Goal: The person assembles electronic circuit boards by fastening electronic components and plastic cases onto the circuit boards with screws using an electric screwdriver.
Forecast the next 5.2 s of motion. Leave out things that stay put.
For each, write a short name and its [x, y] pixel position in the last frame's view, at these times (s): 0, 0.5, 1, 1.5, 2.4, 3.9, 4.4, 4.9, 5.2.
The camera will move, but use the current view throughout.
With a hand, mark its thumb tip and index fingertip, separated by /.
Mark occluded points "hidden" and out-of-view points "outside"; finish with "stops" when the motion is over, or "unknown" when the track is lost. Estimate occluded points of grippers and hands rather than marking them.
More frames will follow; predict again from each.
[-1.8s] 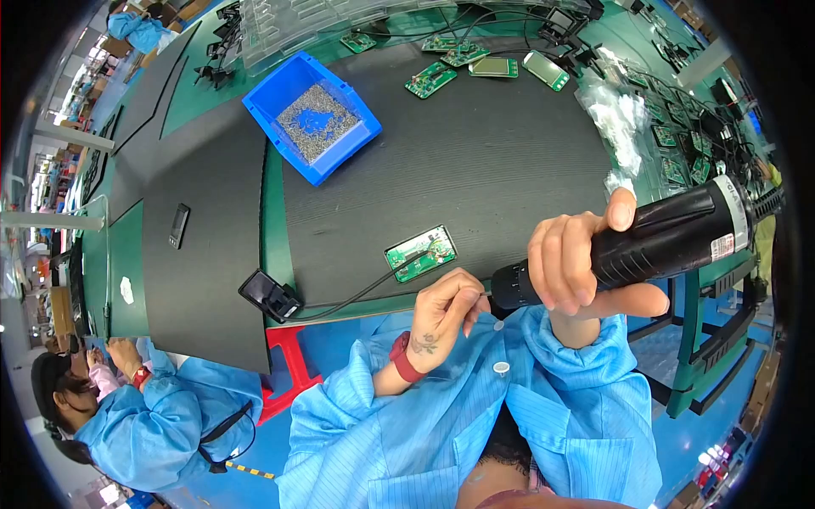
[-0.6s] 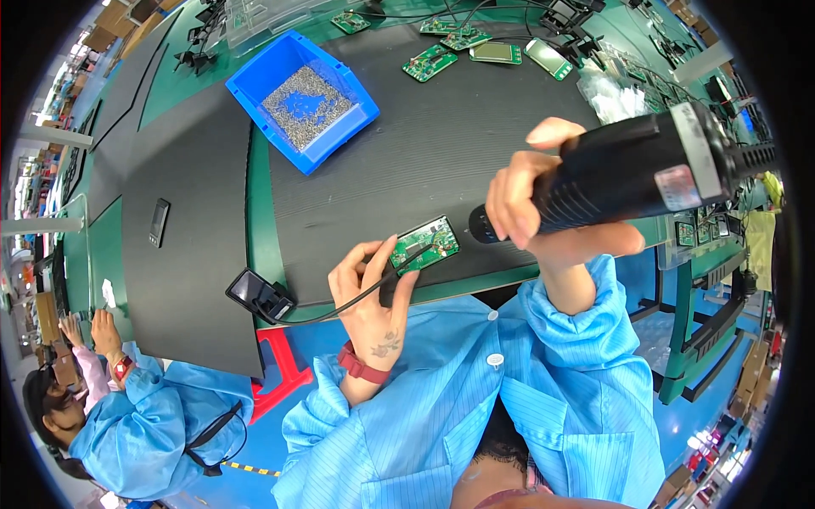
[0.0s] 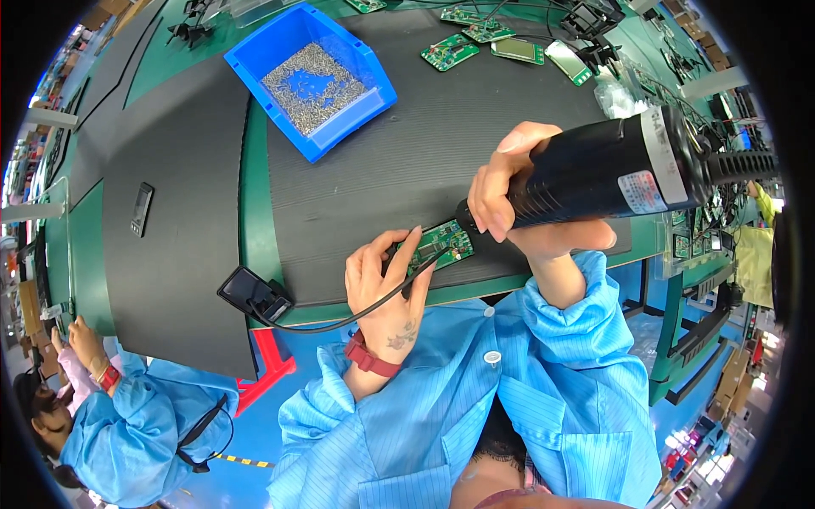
black electric screwdriver: [588, 174] [572, 184] [562, 178] [632, 192] [640, 223] [645, 237] [640, 243] [661, 272] [700, 281]
green circuit board with cable and black mount: [438, 246] [438, 248] [436, 247] [438, 245] [452, 217] stops
left hand: [427, 265]/[420, 233] [430, 267]/[422, 232] [432, 264]/[421, 228] [434, 261]/[426, 218] [322, 106]/[320, 98] [304, 104]/[319, 70] [312, 82]/[320, 50] [393, 303]/[405, 263] [462, 311]/[461, 280]
right hand: [623, 262]/[495, 135] [597, 271]/[458, 155] [579, 263]/[476, 165] [667, 253]/[579, 124] [651, 274]/[586, 175] [650, 283]/[592, 191] [644, 292]/[589, 199] [644, 334]/[605, 226] [691, 335]/[655, 217]

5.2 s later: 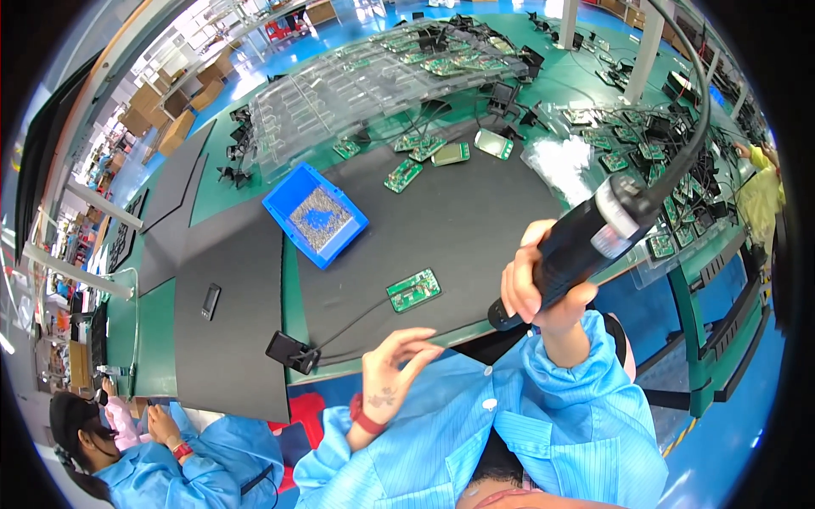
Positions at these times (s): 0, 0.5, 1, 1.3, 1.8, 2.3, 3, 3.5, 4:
black electric screwdriver: [576, 251] [584, 273] [562, 279] [553, 301] [528, 277] [487, 236] [467, 242] [471, 249] [526, 246]
left hand: [433, 357]/[427, 334] [462, 355]/[445, 320] [461, 354]/[449, 323] [467, 355]/[463, 328] [456, 348]/[453, 330] [404, 306]/[399, 288] [409, 306]/[404, 284] [407, 303]/[402, 282] [389, 351]/[379, 353]
right hand: [587, 298]/[509, 229] [639, 301]/[568, 219] [613, 313]/[529, 241] [593, 353]/[499, 315] [579, 327]/[479, 281] [519, 271]/[439, 230] [491, 282]/[419, 243] [489, 302]/[423, 261] [557, 283]/[481, 229]

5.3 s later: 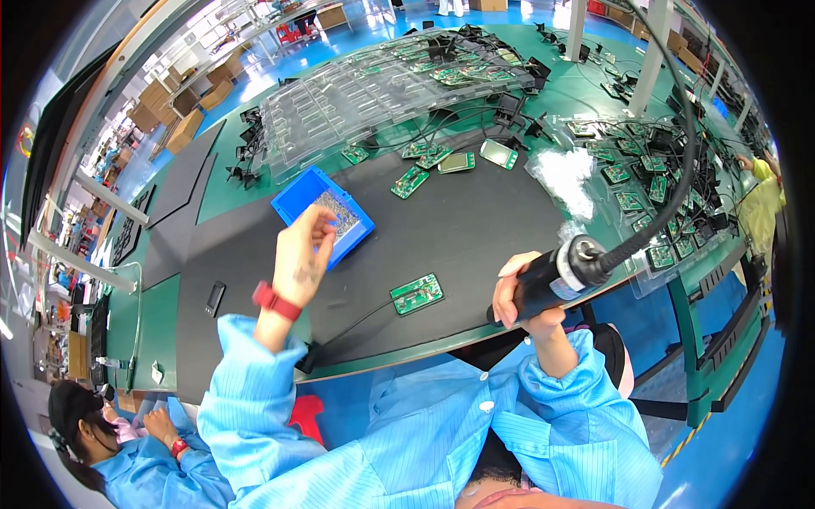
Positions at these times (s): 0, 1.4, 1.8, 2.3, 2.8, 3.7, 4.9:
black electric screwdriver: [550, 280] [541, 267] [533, 269] [522, 274] [487, 231] [395, 225] [537, 255]
left hand: [331, 241]/[335, 224] [449, 343]/[426, 310] [450, 342]/[434, 311] [446, 339]/[439, 313] [446, 355]/[443, 333] [470, 349]/[451, 308] [327, 224]/[331, 220]
right hand: [562, 320]/[498, 269] [603, 297]/[512, 228] [588, 311]/[493, 248] [582, 329]/[466, 271] [559, 278]/[446, 206] [389, 261]/[360, 247] [552, 292]/[492, 242]

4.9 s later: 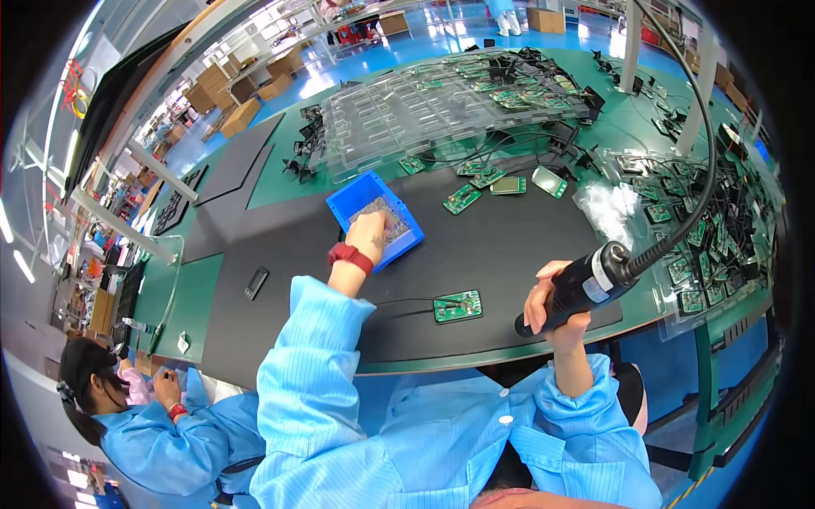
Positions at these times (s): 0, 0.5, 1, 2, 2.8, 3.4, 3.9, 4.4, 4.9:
black electric screwdriver: [576, 288] [585, 296] [592, 302] [610, 316] [587, 315] [581, 316] [567, 307] [489, 267] [468, 276]
left hand: [381, 230]/[384, 226] [379, 241]/[385, 235] [378, 237]/[385, 224] [485, 362]/[471, 329] [485, 370]/[473, 336] [485, 375]/[480, 344] [472, 370]/[474, 346] [499, 375]/[492, 339] [502, 372]/[494, 339]

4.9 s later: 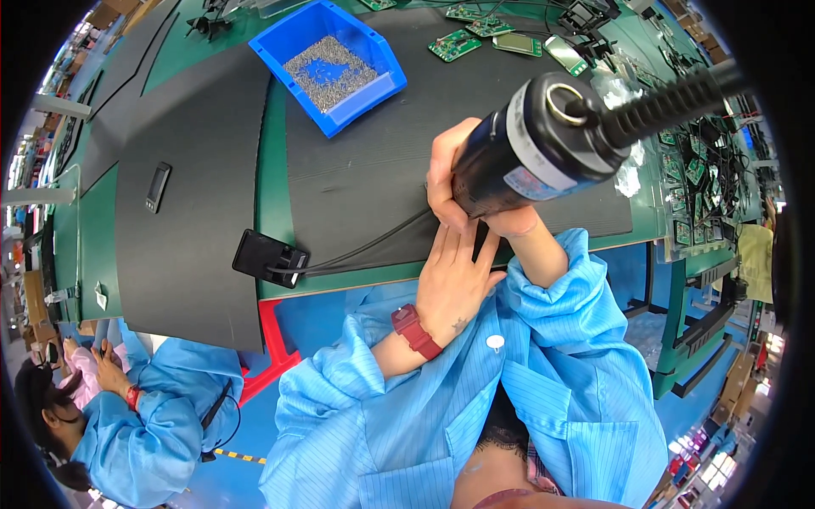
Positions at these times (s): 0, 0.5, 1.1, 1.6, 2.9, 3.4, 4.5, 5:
black electric screwdriver: [522, 153] [533, 117] [565, 103] [574, 115] stops
green circuit board with cable and black mount: [449, 194] [449, 193] [461, 188] [443, 193] [747, 234] [718, 195] hidden hidden
left hand: [498, 270]/[491, 228] [496, 261]/[494, 217] [486, 262]/[493, 225] [475, 277]/[488, 256] [492, 255]/[510, 246] [502, 252]/[518, 247] [152, 209]/[148, 209] [167, 184]/[152, 174]
right hand: [537, 228]/[426, 162] [569, 175]/[447, 117] [556, 116]/[563, 97] [443, 206]/[424, 188] [768, 224]/[770, 214] [742, 187]/[744, 185] unknown

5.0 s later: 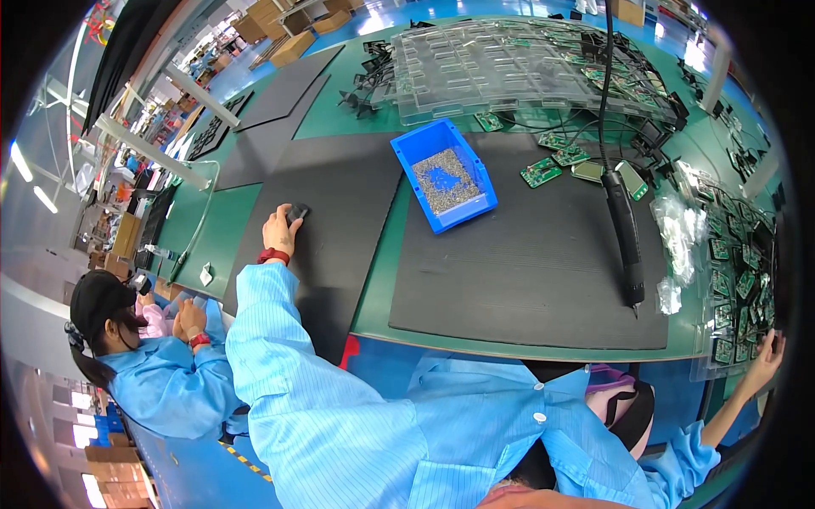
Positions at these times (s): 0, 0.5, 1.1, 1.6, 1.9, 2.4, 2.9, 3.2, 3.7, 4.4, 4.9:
black plastic case with window: [295, 214] [354, 252] [520, 296] stops
green circuit board with cable and black mount: [540, 172] [540, 172] [540, 172] [543, 169] [539, 169] [561, 155] [498, 107] [384, 130] [467, 296] [504, 319] [522, 328]
left hand: [297, 219]/[287, 206] [326, 244]/[359, 236] [501, 309]/[507, 261] [541, 180]/[542, 166] [534, 174]/[534, 157] [551, 141]/[555, 138] [472, 81]/[481, 68] [343, 130]/[347, 103] [445, 294]/[435, 278] [486, 297]/[487, 264] [505, 356]/[516, 315]

